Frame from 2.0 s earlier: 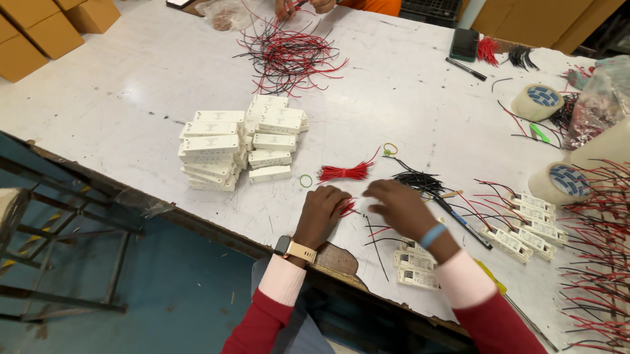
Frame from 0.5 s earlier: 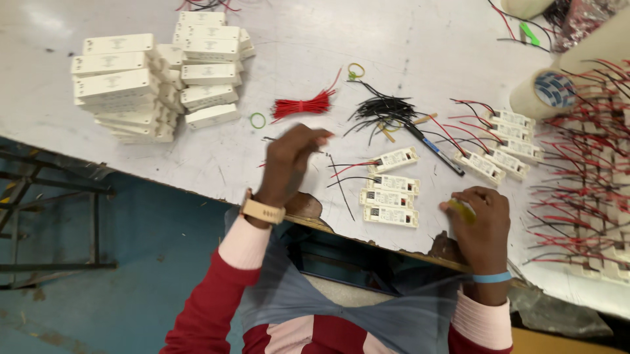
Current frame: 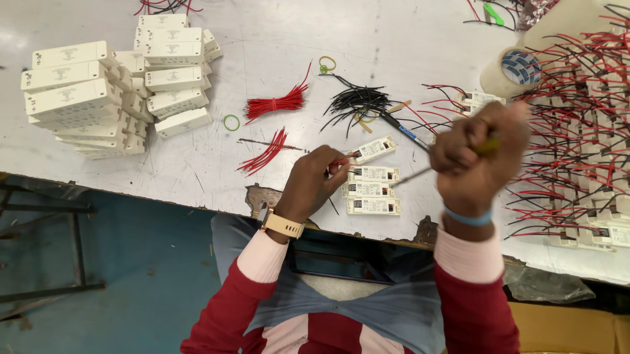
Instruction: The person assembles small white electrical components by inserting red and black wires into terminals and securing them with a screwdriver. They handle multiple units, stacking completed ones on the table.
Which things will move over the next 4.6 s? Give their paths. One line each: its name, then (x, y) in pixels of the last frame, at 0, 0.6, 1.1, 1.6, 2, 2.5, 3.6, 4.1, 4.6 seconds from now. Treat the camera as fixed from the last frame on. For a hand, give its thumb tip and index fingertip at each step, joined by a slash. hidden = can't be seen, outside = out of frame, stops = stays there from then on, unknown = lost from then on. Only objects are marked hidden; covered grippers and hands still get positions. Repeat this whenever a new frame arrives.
yellow-handled screwdriver: (463, 157) (393, 133) (391, 132) (394, 136) (395, 147) (382, 147) (373, 153) (371, 158) (482, 221)
short red wire: hidden hidden hidden hidden (300, 154) (343, 181) (347, 183) (350, 184) (338, 178)
left hand: (347, 167)/(343, 160) (347, 172)/(342, 165) (349, 173)/(344, 167) (354, 172)/(349, 167) (301, 166)/(306, 154) (344, 185)/(340, 183) (345, 189)/(340, 188) (351, 187)/(349, 185) (273, 145)/(269, 141)
right hand: (524, 113)/(481, 141) (419, 90)/(409, 125) (419, 96)/(414, 126) (422, 98)/(413, 127) (434, 111)/(417, 142) (410, 112)/(401, 146) (387, 130)/(390, 156) (389, 137)/(393, 161) (539, 220)/(487, 218)

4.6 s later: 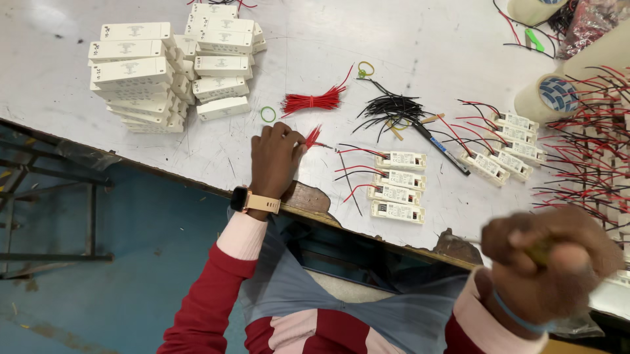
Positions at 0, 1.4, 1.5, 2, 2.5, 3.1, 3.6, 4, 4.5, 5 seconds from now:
yellow-handled screwdriver: (527, 253) (421, 187) (418, 188) (418, 189) (417, 191) (420, 191) (420, 192) (480, 221) (508, 257) (490, 260)
short red wire: (306, 145) (373, 211) (373, 212) (372, 214) (373, 215) (366, 211) (360, 207) (356, 205) stops
left hand: (305, 147)/(302, 142) (370, 211)/(368, 207) (371, 213)/(367, 208) (367, 213)/(365, 209) (369, 213)/(363, 211) (378, 213)/(372, 208) (380, 214)/(374, 211) (368, 159)/(363, 157) (344, 138)/(337, 139) (353, 123)/(349, 123)
right hand: (585, 261)/(524, 250) (447, 161)/(420, 188) (441, 164)/(415, 190) (444, 170)/(418, 198) (444, 173)/(417, 199) (445, 173)/(417, 200) (444, 174)/(416, 200) (547, 207)/(486, 217) (570, 249)/(507, 256) (542, 252)/(484, 260)

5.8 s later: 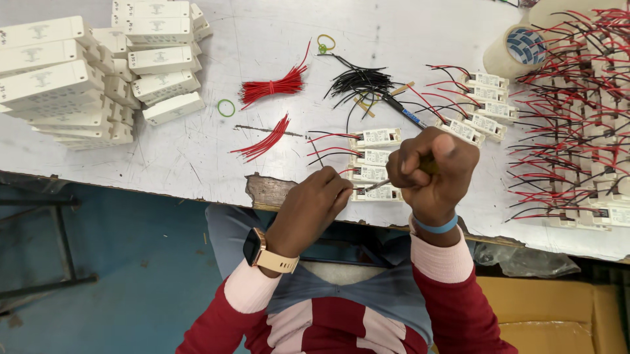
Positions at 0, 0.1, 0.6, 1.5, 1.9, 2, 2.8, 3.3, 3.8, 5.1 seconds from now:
yellow-handled screwdriver: (408, 174) (405, 171) (395, 171) (474, 238) (499, 250) (495, 250) (464, 192) (395, 146) (383, 144) (438, 176)
white electrical module: (372, 157) (372, 157) (372, 157) (372, 157) (372, 157) (372, 157) (372, 157) (372, 157) (372, 157) (383, 164)
white electrical module: (371, 174) (371, 174) (371, 174) (371, 174) (371, 174) (371, 174) (371, 174) (371, 174) (371, 174) (383, 182)
short black wire: (352, 190) (352, 189) (351, 189) (340, 191) (340, 191) (340, 191) (340, 191) (340, 191) (340, 191) hidden
short black wire: hidden hidden hidden (344, 88) (335, 99) (325, 105) (362, 123) (347, 170) (350, 169) hidden
left hand: (351, 194)/(347, 188) (349, 195)/(346, 190) (347, 192)/(342, 190) (341, 95)/(335, 96) (317, 109)/(311, 111) (305, 115)/(297, 116) (343, 147)/(356, 139) (343, 172)/(338, 170) (348, 171)/(342, 168) (393, 226)/(400, 135)
right hand: (455, 141)/(416, 170) (446, 140)/(411, 171) (427, 144)/(399, 175) (546, 237)/(477, 248) (550, 241)/(491, 256) (543, 243)/(487, 257) (533, 172)/(472, 199) (428, 110)/(395, 144) (406, 117)/(384, 148) (420, 155)/(422, 153)

